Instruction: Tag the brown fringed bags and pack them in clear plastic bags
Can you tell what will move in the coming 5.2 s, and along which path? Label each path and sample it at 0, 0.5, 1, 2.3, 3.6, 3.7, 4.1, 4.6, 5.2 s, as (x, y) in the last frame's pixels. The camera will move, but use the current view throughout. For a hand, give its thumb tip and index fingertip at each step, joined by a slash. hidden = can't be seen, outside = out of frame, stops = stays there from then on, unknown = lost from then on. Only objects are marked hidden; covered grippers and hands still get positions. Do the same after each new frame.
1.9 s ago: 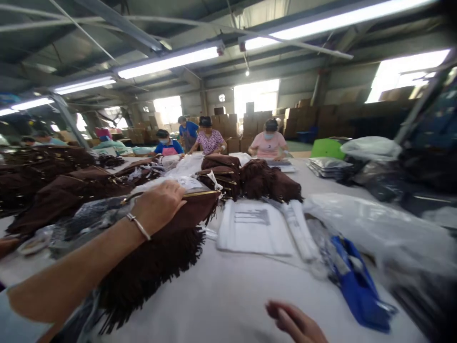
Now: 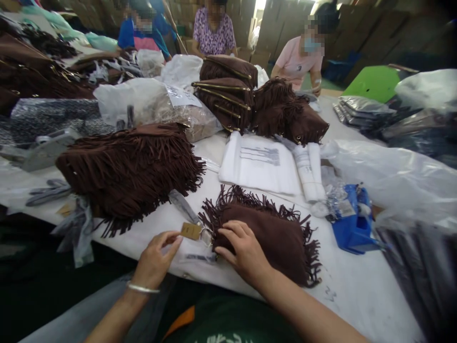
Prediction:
brown paper hang tag: (191, 231) (192, 234) (216, 213) (192, 225) (179, 222) (175, 228) (190, 270) (217, 297) (231, 261)
plastic-wrapped wrist strap: (183, 206) (183, 206) (192, 228) outside (238, 278) (238, 278) (233, 275) (228, 271) (222, 267)
left hand: (183, 241)/(182, 237) (189, 237)/(187, 235) (188, 224)/(194, 212) (219, 296)/(221, 301) (177, 226)/(180, 221) (173, 233)/(177, 223) (189, 280)/(192, 261) (216, 236)/(210, 244) (202, 229)/(201, 240)
right hand: (221, 250)/(221, 233) (226, 233)/(224, 231) (216, 222)/(215, 219) (222, 275)/(217, 259) (215, 234)/(215, 235) (219, 229)/(217, 228) (197, 294)/(194, 251) (215, 293)/(200, 281) (227, 280)/(224, 246)

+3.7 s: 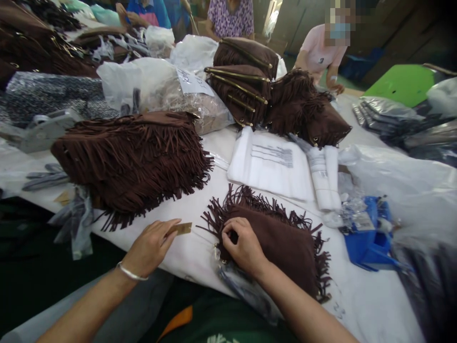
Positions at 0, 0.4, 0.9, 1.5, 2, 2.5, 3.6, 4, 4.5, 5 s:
brown fringed bag: (273, 246) (269, 245) (269, 245) (272, 249) (271, 246) (283, 250) (284, 252) (273, 245) (269, 247) (272, 234)
brown paper hang tag: (181, 229) (197, 283) (224, 312) (239, 270) (247, 248) hidden (237, 254) stops
plastic-wrapped wrist strap: (246, 293) (241, 288) (235, 282) (229, 276) (254, 278) (238, 285) (284, 304) (305, 311) hidden hidden
left hand: (177, 234)/(182, 223) (195, 293)/(198, 270) (224, 240)/(215, 247) (209, 233)/(206, 242) (221, 230)/(238, 234) (256, 227)/(251, 210) (289, 282)/(332, 291) (286, 284)/(304, 283) (236, 203)/(234, 210) (271, 185)/(274, 204)
right hand: (227, 233)/(225, 233) (204, 309)/(202, 260) (222, 306)/(206, 292) (233, 288)/(231, 253) (248, 273)/(235, 251) (238, 321)/(236, 266) (371, 268)/(328, 243) (300, 265)/(303, 239) (336, 233)/(315, 243) (305, 205)/(290, 217)

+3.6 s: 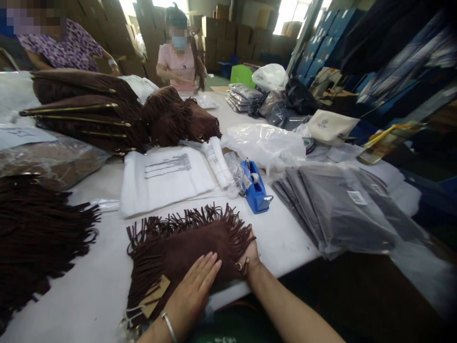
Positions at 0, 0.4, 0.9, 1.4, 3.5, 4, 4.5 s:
brown fringed bag: (189, 259) (175, 262) (183, 262) (180, 248) (142, 251) stops
plastic-wrapped wrist strap: (175, 321) (184, 313) hidden hidden hidden hidden hidden
left hand: (197, 285)/(221, 265) (177, 297)/(189, 283) (117, 251)/(131, 255) (158, 205)/(169, 220) (166, 203)/(164, 203) (167, 199)/(164, 198) (149, 169)/(153, 172)
right hand: (242, 223)/(218, 223) (201, 261)/(198, 235) (226, 210)/(218, 227) (200, 201)/(191, 221) unknown

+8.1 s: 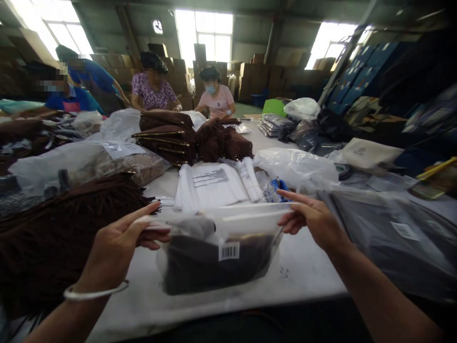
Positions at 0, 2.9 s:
left hand: (147, 211)/(152, 201) (193, 285)/(205, 276)

